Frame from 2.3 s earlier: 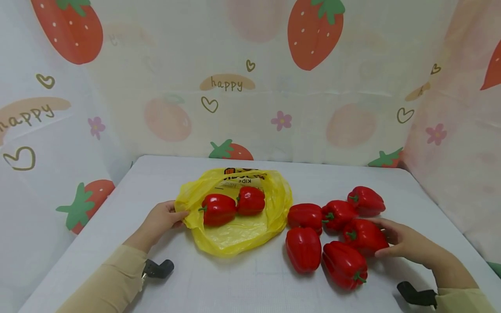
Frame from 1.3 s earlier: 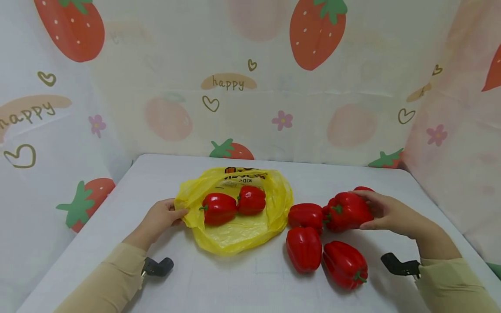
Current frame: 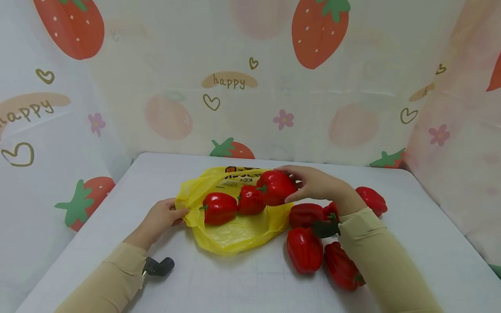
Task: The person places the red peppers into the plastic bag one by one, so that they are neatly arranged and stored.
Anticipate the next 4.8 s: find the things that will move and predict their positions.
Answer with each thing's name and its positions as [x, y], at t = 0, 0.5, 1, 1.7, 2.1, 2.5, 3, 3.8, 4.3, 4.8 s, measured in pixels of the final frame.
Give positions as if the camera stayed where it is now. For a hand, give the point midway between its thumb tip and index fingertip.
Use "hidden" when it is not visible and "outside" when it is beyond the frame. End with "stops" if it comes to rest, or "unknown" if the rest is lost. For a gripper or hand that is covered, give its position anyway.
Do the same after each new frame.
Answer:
red bell pepper: [276, 188] [249, 194] [232, 208] [223, 214] [221, 215] [221, 217] [221, 223] [225, 224] stops
red bell pepper: [220, 209] [220, 209] [220, 209] [214, 196] [215, 194] [213, 194] [218, 197] stops
right hand: [274, 186] [247, 189] [233, 201] [224, 206] [222, 208] [222, 210] [222, 215] [228, 207] [244, 192] [272, 187]

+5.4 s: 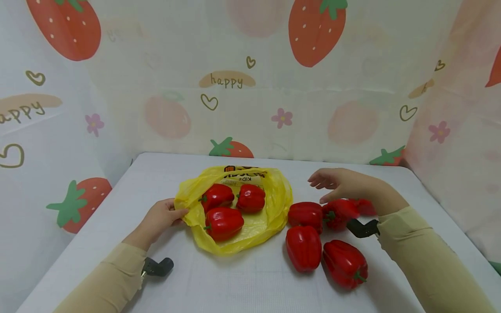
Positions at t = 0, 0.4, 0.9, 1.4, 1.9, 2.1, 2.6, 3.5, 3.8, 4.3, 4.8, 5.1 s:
red bell pepper: [340, 215] [340, 215] [339, 214] [338, 215] [340, 215] [341, 216] [342, 217] [342, 215] [344, 213] [346, 202] [334, 194] [323, 190]
right hand: [306, 190] [323, 194] [326, 201] [329, 207] [331, 210] [333, 211] [335, 212] [336, 211] [339, 208] [339, 201] [327, 193] [317, 188]

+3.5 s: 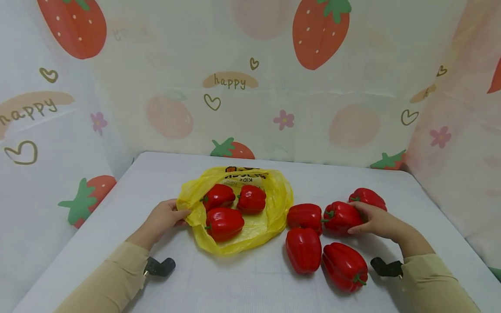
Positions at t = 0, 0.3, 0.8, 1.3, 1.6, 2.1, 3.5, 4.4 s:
red bell pepper: [342, 217] [344, 215] [347, 204] [334, 197] [324, 192] [302, 189] [257, 219] [257, 219]
right hand: [336, 213] [339, 211] [339, 203] [327, 195] [317, 190] [297, 189] [288, 196] [311, 204]

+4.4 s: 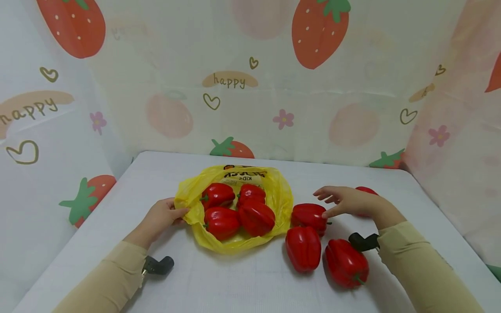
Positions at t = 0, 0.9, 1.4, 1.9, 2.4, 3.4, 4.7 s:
red bell pepper: [309, 217] [308, 216] [309, 213] [306, 212] [311, 207] [266, 179] [236, 177]
right hand: [310, 203] [308, 211] [309, 207] [305, 209] [309, 203] [268, 178] [241, 172]

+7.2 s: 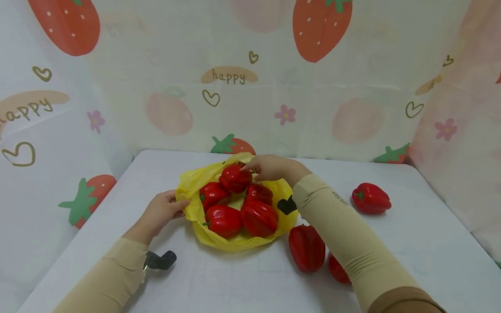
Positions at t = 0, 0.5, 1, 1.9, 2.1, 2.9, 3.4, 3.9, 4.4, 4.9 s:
red bell pepper: [259, 218] [259, 218] [259, 218] [259, 218] [259, 218] [255, 215] [253, 207] [255, 210] stops
right hand: [245, 176] [239, 179] [244, 183] [281, 188] [286, 200] [272, 225] [270, 218] [293, 209] [333, 225] [340, 240]

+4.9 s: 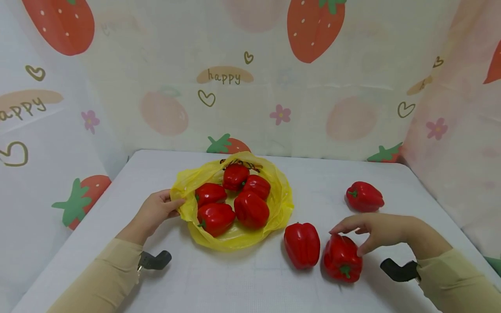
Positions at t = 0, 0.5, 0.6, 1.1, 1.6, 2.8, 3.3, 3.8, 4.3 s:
red bell pepper: [343, 258] [342, 259] [343, 259] [342, 260] [344, 259] [321, 199] [297, 181] [271, 172] [247, 172]
right hand: [335, 238] [335, 242] [335, 242] [339, 246] [340, 246] [318, 195] [296, 180] [271, 172] [249, 171]

